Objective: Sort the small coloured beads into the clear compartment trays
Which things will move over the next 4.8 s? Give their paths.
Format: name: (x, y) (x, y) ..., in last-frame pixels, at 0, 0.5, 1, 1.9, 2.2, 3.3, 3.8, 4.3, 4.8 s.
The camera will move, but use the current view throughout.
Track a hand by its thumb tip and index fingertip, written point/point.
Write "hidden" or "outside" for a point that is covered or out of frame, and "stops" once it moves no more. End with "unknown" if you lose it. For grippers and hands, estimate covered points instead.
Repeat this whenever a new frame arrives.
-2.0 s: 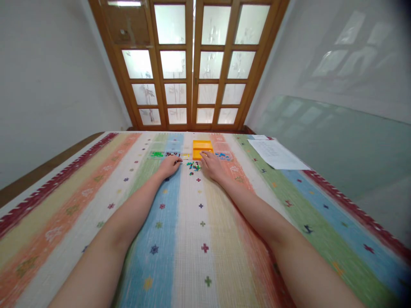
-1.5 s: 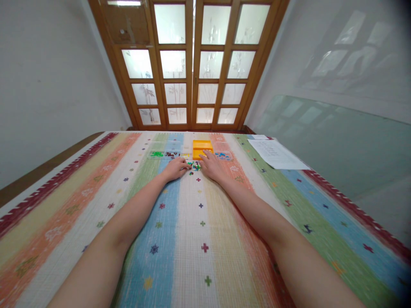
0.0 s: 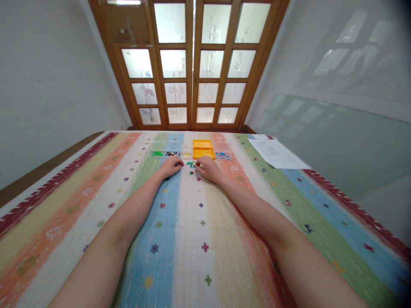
left hand: (180, 166)/(183, 167) (180, 164)/(182, 165) (178, 163)/(181, 163) (171, 156)/(170, 147) (174, 158)/(175, 150) (185, 166)/(190, 164) (184, 166)/(188, 165) (182, 166)/(185, 166) (182, 166)/(184, 166)
right hand: (197, 166)/(196, 167) (205, 161)/(204, 160) (212, 153)/(212, 152) (208, 157)/(205, 156) (206, 160)/(202, 160) (200, 169)/(197, 169) (199, 168)/(196, 169) (191, 175)/(185, 172) (192, 174)/(185, 171)

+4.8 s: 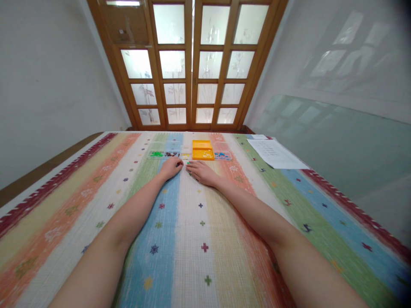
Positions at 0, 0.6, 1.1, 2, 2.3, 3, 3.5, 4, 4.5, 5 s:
left hand: (182, 166)/(183, 166) (173, 153)/(172, 153) (155, 151)/(155, 151) (185, 166)/(190, 163) (182, 165)/(185, 162) (183, 168)/(187, 169) (185, 169)/(187, 169) stops
right hand: (191, 174)/(184, 171) (202, 162)/(199, 157) (200, 163)/(198, 159) (199, 163)/(197, 161) (199, 164)/(196, 162) (198, 165)/(195, 164) (194, 171)/(189, 168) stops

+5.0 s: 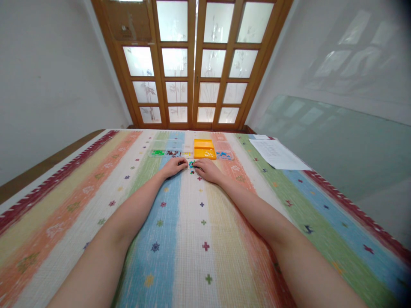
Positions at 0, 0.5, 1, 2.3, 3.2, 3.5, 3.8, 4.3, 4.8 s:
left hand: (188, 165)/(188, 167) (185, 162)/(186, 163) (187, 167)/(188, 167) (186, 166)/(187, 167) (185, 167)/(187, 168) (186, 166)/(187, 167) (185, 165)/(187, 167) (180, 158)/(182, 159) (161, 150)/(161, 150)
right hand: (196, 170)/(191, 167) (192, 175)/(187, 173) (192, 177)/(187, 172) (192, 172)/(188, 172) (207, 155)/(203, 152) (208, 156)/(205, 152) (207, 156)/(204, 154) (205, 158)/(203, 156) (204, 158)/(202, 157)

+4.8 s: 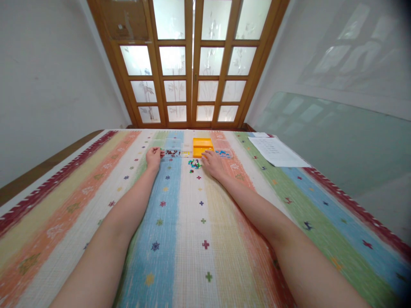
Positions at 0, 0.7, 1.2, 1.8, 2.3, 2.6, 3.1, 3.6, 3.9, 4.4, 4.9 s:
left hand: (160, 149)/(160, 149) (158, 151)/(158, 147) (169, 154)/(172, 152) (187, 165)/(190, 165) (186, 166)/(190, 167) (185, 165)/(189, 166) (185, 165)/(189, 165) (187, 166)/(192, 163) (186, 165)/(189, 164) (183, 164)/(186, 164) (182, 164)/(185, 165)
right hand: (203, 157)/(201, 156) (203, 158)/(201, 157) (202, 158)/(200, 159) (202, 159)/(200, 159) (198, 163)/(196, 162) (194, 169)/(190, 167) (193, 171)/(187, 169) (195, 166)/(189, 163) (198, 160)/(194, 157) (203, 158)/(199, 155) (210, 154)/(206, 152)

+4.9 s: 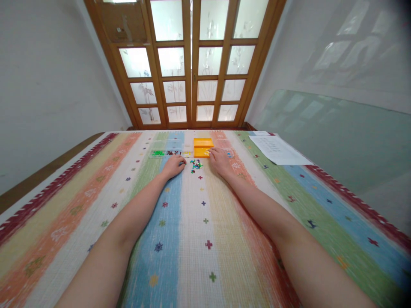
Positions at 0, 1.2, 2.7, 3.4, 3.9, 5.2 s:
left hand: (183, 165)/(186, 166) (184, 165)/(186, 166) (162, 151)/(164, 149) (157, 153)/(159, 148) (189, 168)/(190, 169) (191, 170)/(194, 162)
right hand: (210, 154)/(207, 152) (216, 152)/(213, 151) (213, 154)/(210, 151) (212, 154)/(210, 152) (209, 156)/(206, 155) (199, 169)/(192, 165)

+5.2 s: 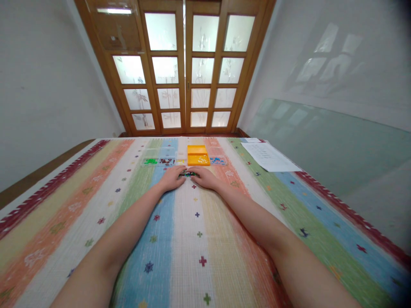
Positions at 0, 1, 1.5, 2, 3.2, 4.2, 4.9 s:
left hand: (184, 179)/(188, 170) (185, 177)/(189, 171) (186, 176)/(190, 174) (184, 169)/(184, 168) (153, 161)/(153, 155) (174, 171)/(179, 170) (180, 174)/(183, 174)
right hand: (193, 178)/(185, 173) (199, 170)/(195, 170) (200, 171)/(197, 172) (199, 171)/(197, 172) (202, 173)/(198, 173) (202, 169)/(199, 169) (205, 164)/(201, 157)

